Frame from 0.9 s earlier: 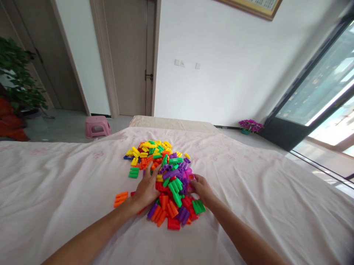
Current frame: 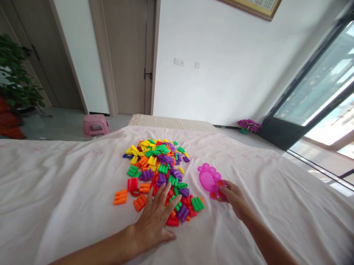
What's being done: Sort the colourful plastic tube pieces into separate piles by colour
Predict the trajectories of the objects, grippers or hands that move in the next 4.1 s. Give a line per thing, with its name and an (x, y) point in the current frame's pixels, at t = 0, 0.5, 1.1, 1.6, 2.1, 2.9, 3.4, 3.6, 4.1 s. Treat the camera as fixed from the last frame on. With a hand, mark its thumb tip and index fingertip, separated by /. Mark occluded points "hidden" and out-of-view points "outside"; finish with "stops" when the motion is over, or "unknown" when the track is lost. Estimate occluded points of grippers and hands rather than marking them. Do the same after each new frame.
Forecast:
pink paw-shaped plastic toy scoop: (209, 180) (191, 181) (186, 142) hidden hidden (183, 142) (169, 142) (167, 142) (157, 144)
pile of colourful plastic tube pieces: (159, 178) (159, 171) (156, 171) (158, 173) (157, 173) (152, 179) (154, 178) (153, 178) (148, 182)
left hand: (175, 235)/(181, 195) (183, 195)/(184, 179) (149, 159)/(143, 148) (149, 171)/(144, 152) (151, 162)/(150, 146) (130, 146)/(130, 146) unknown
right hand: (216, 187)/(216, 185) (193, 190)/(193, 190) (191, 150)/(191, 145) (181, 157)/(179, 154) (176, 158)/(172, 155) (184, 143)/(185, 142) (173, 147)/(171, 145) (172, 148)/(171, 145) (167, 151)/(164, 146)

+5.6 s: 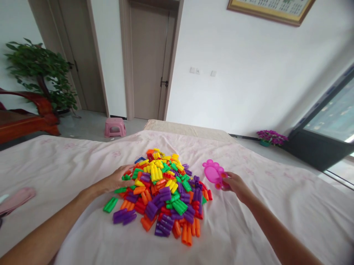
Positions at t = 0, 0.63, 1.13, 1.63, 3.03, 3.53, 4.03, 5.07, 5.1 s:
pink paw-shaped plastic toy scoop: (213, 173) (190, 180) (182, 172) (173, 164) (148, 168) (158, 161) (165, 155) (198, 171) (196, 172)
pile of colourful plastic tube pieces: (162, 193) (162, 196) (155, 197) (149, 200) (140, 204) (137, 193) (136, 196) (130, 200) (131, 200)
left hand: (133, 182)/(137, 166) (153, 187)/(149, 162) (143, 169)/(144, 158) (127, 184)/(128, 165) (132, 166)/(132, 159) (144, 161)/(141, 152) (143, 161)/(144, 156) outside/(183, 241) outside/(182, 242)
right hand: (221, 179)/(218, 175) (191, 191)/(190, 187) (171, 176)/(169, 173) (181, 173)/(180, 168) (162, 176)/(158, 171) unknown

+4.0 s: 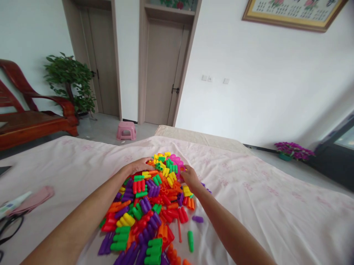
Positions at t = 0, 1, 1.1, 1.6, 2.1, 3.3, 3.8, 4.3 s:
pink paw-shaped plastic toy scoop: (177, 164) (212, 186) (210, 186) (181, 174) (200, 183) hidden (186, 166) (167, 162)
pile of colourful plastic tube pieces: (147, 208) (142, 213) (142, 213) (141, 207) (140, 216) (144, 200) (146, 198) (139, 206)
left hand: (155, 170)/(156, 164) outside outside (167, 242)/(172, 226) (153, 215)/(158, 200) (172, 155)/(168, 150) (170, 165)/(168, 160) (152, 167)/(156, 166)
right hand: (180, 174)/(179, 169) (221, 195)/(218, 190) (218, 195)/(215, 190) (187, 185)/(184, 179) (207, 194)/(205, 187) unknown

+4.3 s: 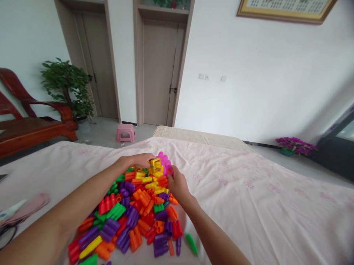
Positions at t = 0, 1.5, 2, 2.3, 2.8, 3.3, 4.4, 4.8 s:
pink paw-shaped plastic toy scoop: (164, 163) hidden (172, 153) (172, 142) (172, 144) (161, 157) (157, 174) (181, 172)
pile of colourful plastic tube pieces: (136, 210) (134, 219) (134, 210) (137, 201) (136, 199) (137, 200) (133, 222) (137, 221)
left hand: (149, 169)/(154, 167) (137, 181)/(137, 171) (115, 162)/(119, 167) (114, 167)/(119, 165) (113, 164)/(119, 163) (135, 153)/(137, 155) (136, 189)/(142, 181) outside/(109, 226)

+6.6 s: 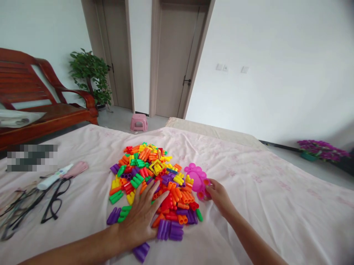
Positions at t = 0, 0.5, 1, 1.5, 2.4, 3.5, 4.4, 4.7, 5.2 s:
pink paw-shaped plastic toy scoop: (196, 179) (186, 177) (163, 151) (211, 195) (167, 157) (175, 171) (176, 144) (165, 148) (189, 155)
pile of colourful plastic tube pieces: (152, 190) (154, 186) (150, 185) (148, 185) (141, 177) (144, 179) (140, 178) (141, 179) (139, 176)
left hand: (159, 220)/(168, 193) (172, 190)/(173, 176) (143, 162)/(143, 149) (150, 263)/(172, 228) (156, 172)/(160, 163) (142, 165)/(143, 153) (139, 208)/(147, 182) (141, 184)/(145, 170) (168, 207)/(175, 191)
right hand: (205, 186)/(203, 184) (189, 182)/(187, 180) (174, 161)/(172, 156) (221, 203)/(219, 199) (172, 171)/(170, 164) (177, 175)/(176, 171) (180, 151)/(178, 148) (173, 155)/(170, 150) (193, 163)/(194, 159)

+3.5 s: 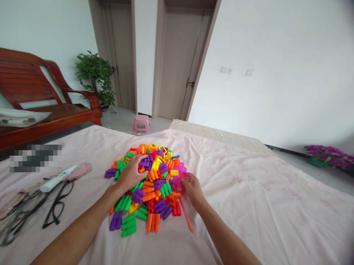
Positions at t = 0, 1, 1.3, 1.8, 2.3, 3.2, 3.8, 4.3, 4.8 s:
pink paw-shaped plastic toy scoop: (180, 177) (181, 148) (170, 151) (195, 160) (201, 166) (201, 166) (183, 155) (171, 148) (190, 160)
pile of colourful plastic tube pieces: (148, 184) (144, 183) (145, 184) (143, 181) (142, 181) (140, 182) (140, 182) (144, 182) (157, 186)
left hand: (146, 169)/(148, 157) (143, 215)/(151, 188) (145, 189)/(149, 175) (173, 216)/(181, 198) (172, 197)/(171, 197) (168, 170)/(167, 168) (124, 147)/(128, 146) (146, 147)/(150, 146) (180, 147)/(182, 154)
right hand: (182, 180)/(181, 176) (185, 154)/(183, 151) (178, 159)/(175, 154) (199, 168)/(199, 163) (207, 175)/(206, 170) (206, 174)/(206, 170) unknown

